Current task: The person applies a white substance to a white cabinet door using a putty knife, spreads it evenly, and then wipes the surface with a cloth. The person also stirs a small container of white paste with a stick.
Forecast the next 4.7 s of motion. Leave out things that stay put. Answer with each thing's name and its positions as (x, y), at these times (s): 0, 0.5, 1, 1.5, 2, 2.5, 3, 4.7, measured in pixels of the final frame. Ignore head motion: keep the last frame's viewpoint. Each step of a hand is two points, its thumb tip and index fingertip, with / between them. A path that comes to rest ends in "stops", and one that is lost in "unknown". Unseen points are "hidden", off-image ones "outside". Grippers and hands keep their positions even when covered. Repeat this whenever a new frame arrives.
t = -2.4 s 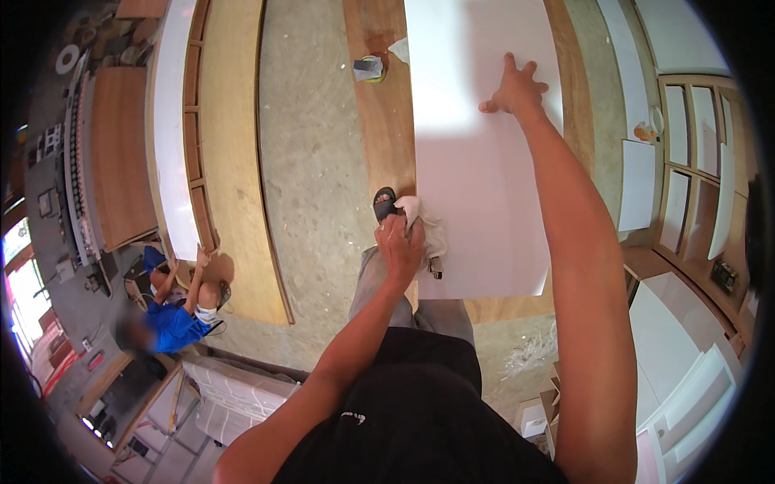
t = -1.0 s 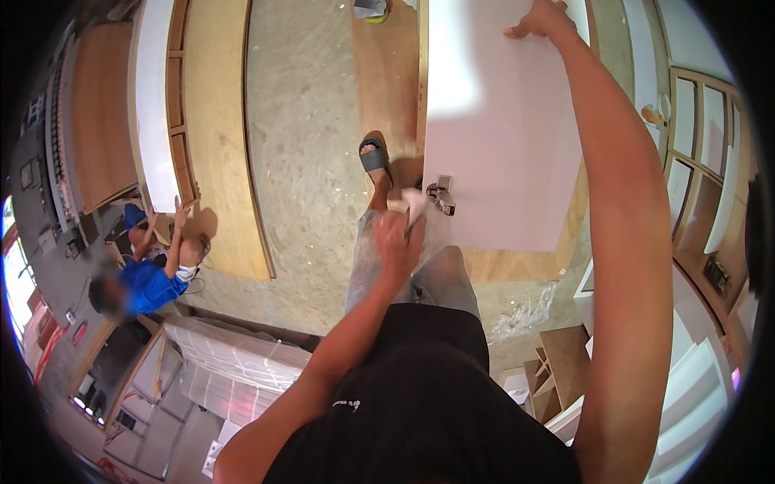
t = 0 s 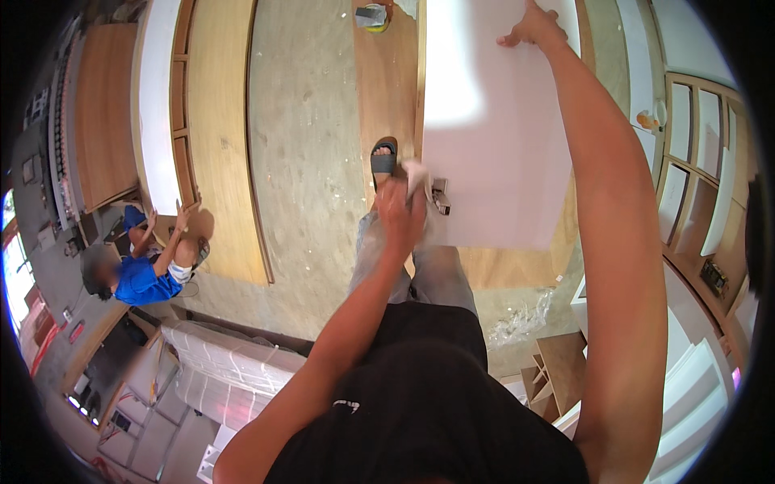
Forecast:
crumpled off-white rag: (418, 188) (423, 159) outside outside (427, 46) (305, 199) (468, 300) (534, 275)
left hand: (417, 189)/(412, 186) (419, 149)/(414, 143) outside outside (428, 53)/(418, 54) (278, 178)/(322, 155) (475, 280)/(491, 292) (522, 256)/(533, 249)
right hand: (499, 45)/(535, 2) (496, 49)/(530, 6) (502, 57)/(526, 6) (502, 59)/(527, 7) (503, 56)/(531, 8) outside outside unknown

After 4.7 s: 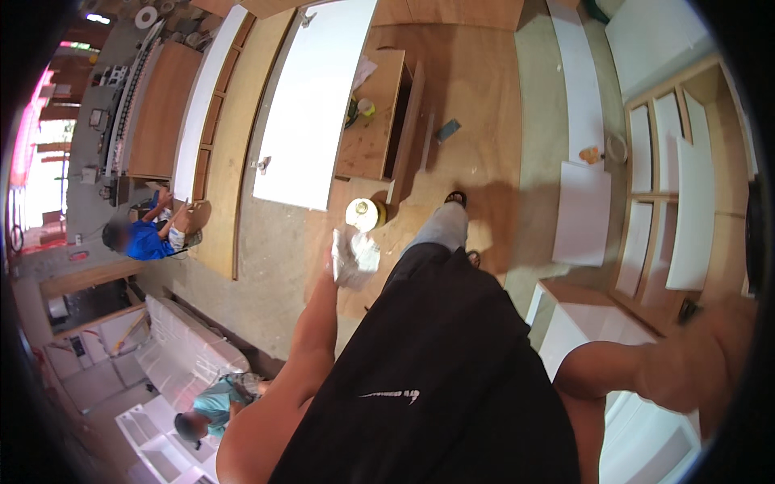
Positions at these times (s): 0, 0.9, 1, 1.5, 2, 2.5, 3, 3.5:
crumpled off-white rag: (355, 257) (432, 55) (429, 52) (413, 29) outside (405, 6) (372, 16) (324, 22)
left hand: (336, 230)/(355, 232) (411, 48)/(433, 47) (404, 48)/(425, 45) (389, 29)/(403, 21) (347, 26)/(352, 28) (344, 54)/(318, 83) (348, 56)/(319, 89) unknown

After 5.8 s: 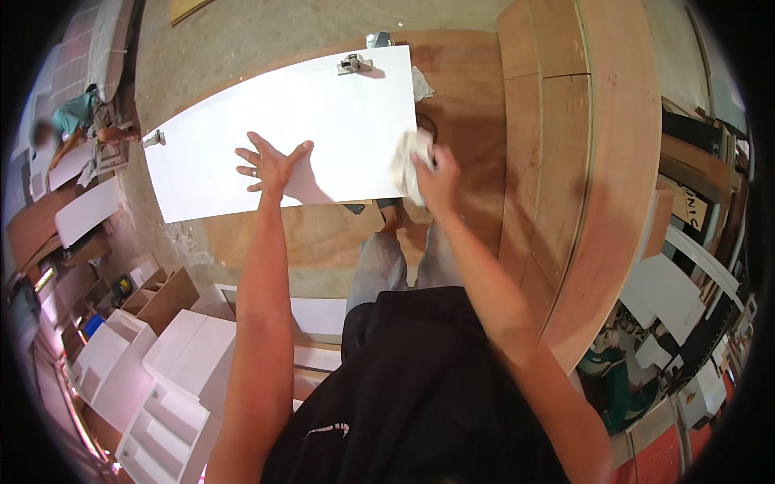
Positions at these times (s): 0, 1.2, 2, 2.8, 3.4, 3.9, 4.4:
crumpled off-white rag: (411, 165) (426, 230) (370, 239) (376, 242) (385, 195) (393, 199) (419, 206)
left hand: (312, 145)/(249, 138) (314, 149)/(253, 132) (337, 214)/(343, 201) (361, 259)/(364, 235) (383, 194)/(379, 204) (389, 200)/(388, 210) (403, 201)/(404, 212)
right hand: (412, 157)/(427, 158) (429, 225)/(435, 218) (386, 190)/(352, 205) (304, 128)/(262, 114) (286, 140)/(235, 120) stops

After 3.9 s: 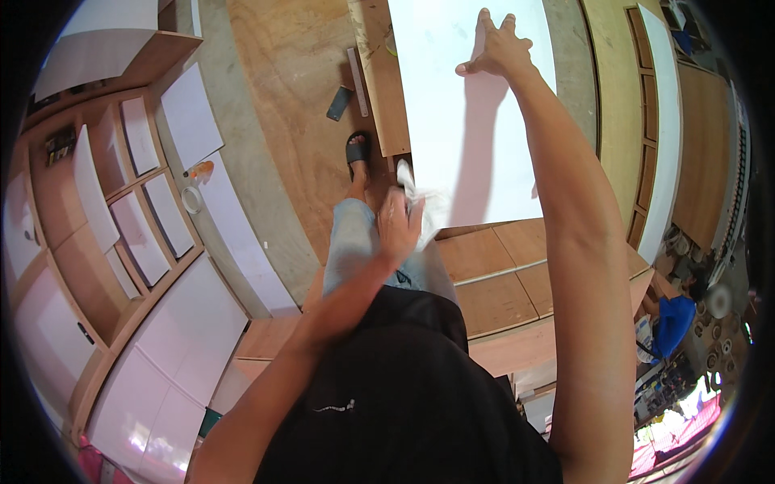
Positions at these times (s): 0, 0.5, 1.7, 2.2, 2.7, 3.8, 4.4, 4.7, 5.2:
crumpled off-white rag: (423, 206) (423, 233) outside outside (408, 46) outside outside outside outside
left hand: (420, 201)/(407, 201) (422, 215)/(409, 217) outside outside (398, 15)/(383, 14) outside outside outside outside
right hand: (466, 68)/(486, 13) (465, 74)/(495, 13) (464, 80)/(488, 16) (465, 85)/(491, 21) (468, 84)/(489, 19) (468, 82)/(486, 20) (473, 91)/(491, 29) stops

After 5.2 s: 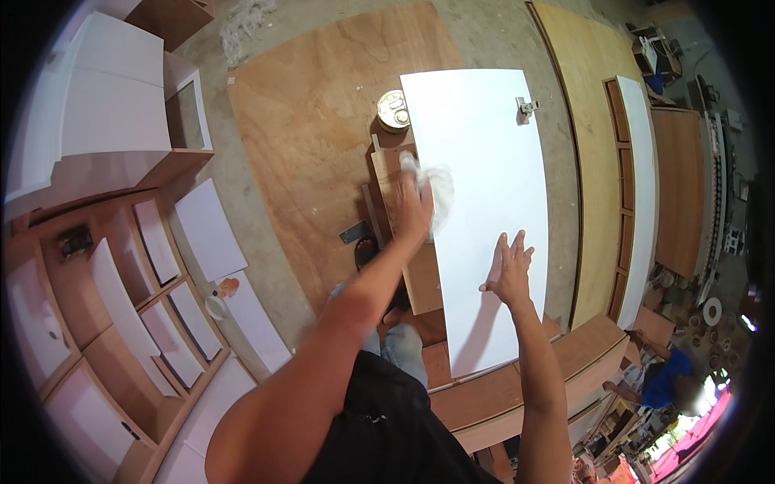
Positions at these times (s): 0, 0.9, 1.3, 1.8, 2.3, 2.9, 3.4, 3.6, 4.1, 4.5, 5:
crumpled off-white rag: (435, 194) (408, 81) (410, 83) (445, 274) (445, 358) (399, 333) (393, 284) (378, 277) (402, 274) (413, 271) (413, 271)
white wiping cloth: hidden hidden hidden hidden hidden hidden hidden hidden (430, 301) (388, 370) (461, 258)
left hand: (426, 180)/(413, 170) (397, 71)/(387, 70) (400, 72)/(390, 72) (439, 266)/(429, 265) (446, 358)/(440, 354) (385, 316)/(404, 315) (369, 264)/(393, 261) (355, 258)/(380, 257) (386, 250)/(405, 253) (391, 338)/(401, 340) (471, 261)/(474, 234)
right hand: (486, 290)/(504, 235) (485, 288)/(502, 232) (486, 285)/(503, 230) (486, 284)/(504, 230) (481, 273)/(505, 221) (467, 342)/(480, 334) (424, 317)/(430, 313) (424, 289)/(435, 286) (424, 322)/(432, 319) (389, 370)/(396, 360) (506, 265)/(520, 242)

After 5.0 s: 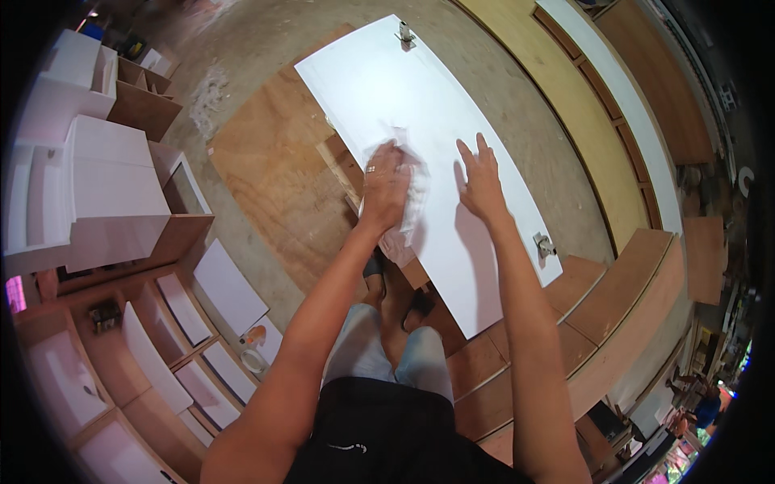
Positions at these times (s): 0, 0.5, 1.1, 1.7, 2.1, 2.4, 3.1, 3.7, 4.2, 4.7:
white wiping cloth: (400, 181) (373, 156) (316, 77) (347, 107) (324, 76) (339, 72) (351, 70) (369, 50) (374, 43) (315, 75)
left hand: (408, 178)/(405, 155) (403, 157)/(390, 126) (335, 66)/(306, 57) (362, 95)/(335, 78) (344, 66)/(314, 57) (366, 63)/(341, 50) (370, 61)/(355, 44) (386, 41)/(377, 26) (391, 40)/(390, 24) (342, 73)/(319, 58)
right hand: (464, 178)/(460, 144) (456, 199)/(449, 131) unknown

